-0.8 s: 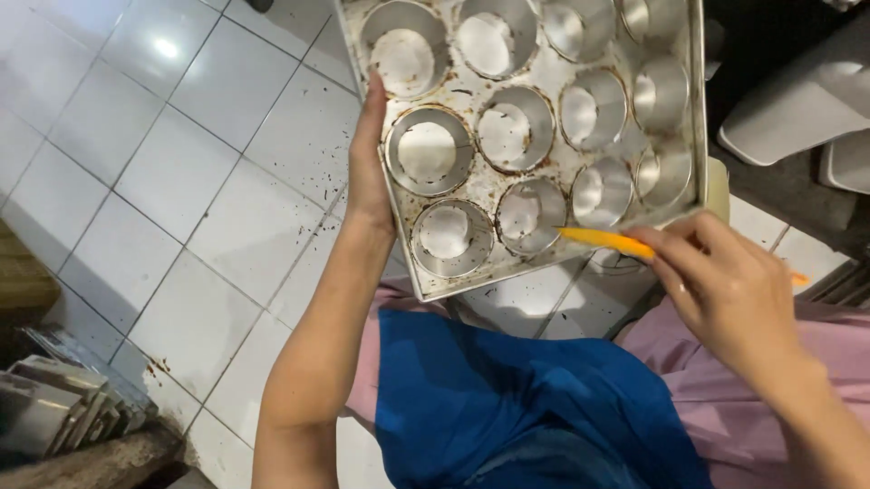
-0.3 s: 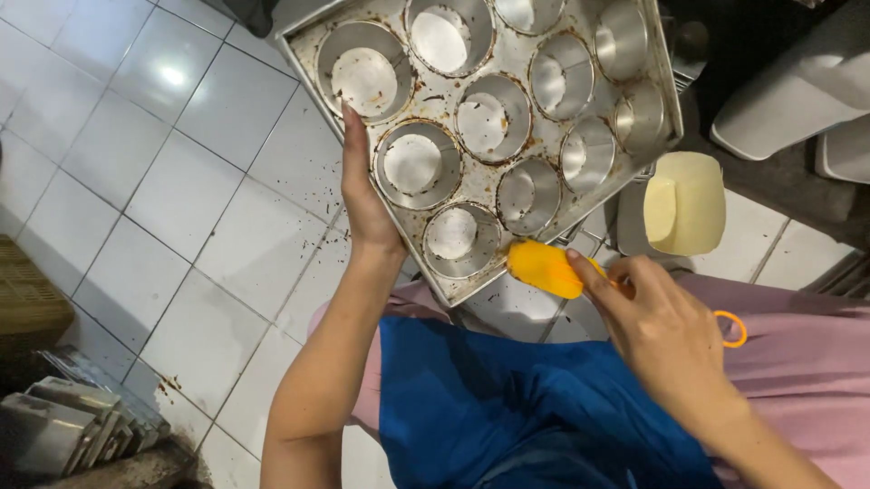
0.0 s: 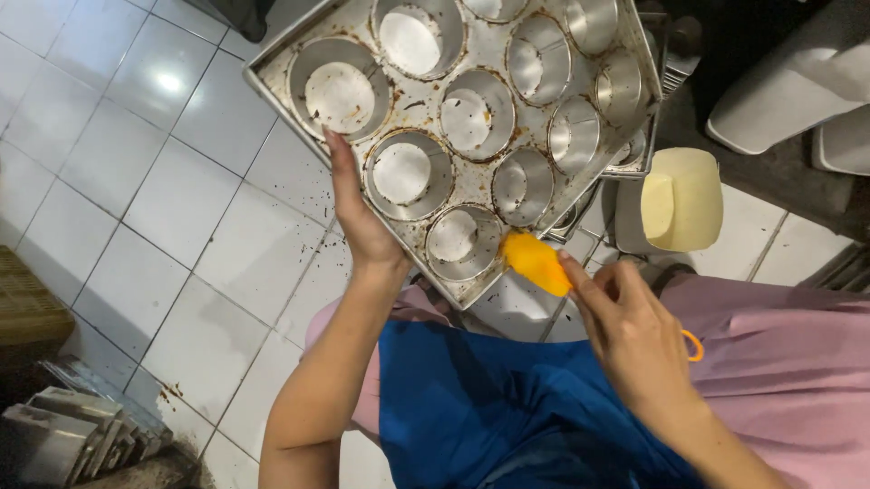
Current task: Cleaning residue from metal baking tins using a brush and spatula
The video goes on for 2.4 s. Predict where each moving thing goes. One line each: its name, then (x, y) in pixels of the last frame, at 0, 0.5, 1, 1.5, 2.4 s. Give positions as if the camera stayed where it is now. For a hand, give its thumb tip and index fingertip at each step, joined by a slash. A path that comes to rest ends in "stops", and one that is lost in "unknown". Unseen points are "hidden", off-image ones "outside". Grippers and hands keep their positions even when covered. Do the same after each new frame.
metal muffin tin: (476, 95) (443, 84) (419, 80) (469, 91) (472, 87)
orange spatula: (568, 281) (536, 278) (526, 267) (584, 233) (564, 220)
left hand: (334, 150)/(344, 118) (314, 176)/(316, 139) (283, 183)/(293, 145) (326, 187)/(341, 147) (373, 217)/(397, 203)
right hand: (577, 296)/(563, 255) (542, 287)/(533, 245) (524, 271)/(516, 235) (579, 238)/(571, 232) (558, 224)/(558, 215)

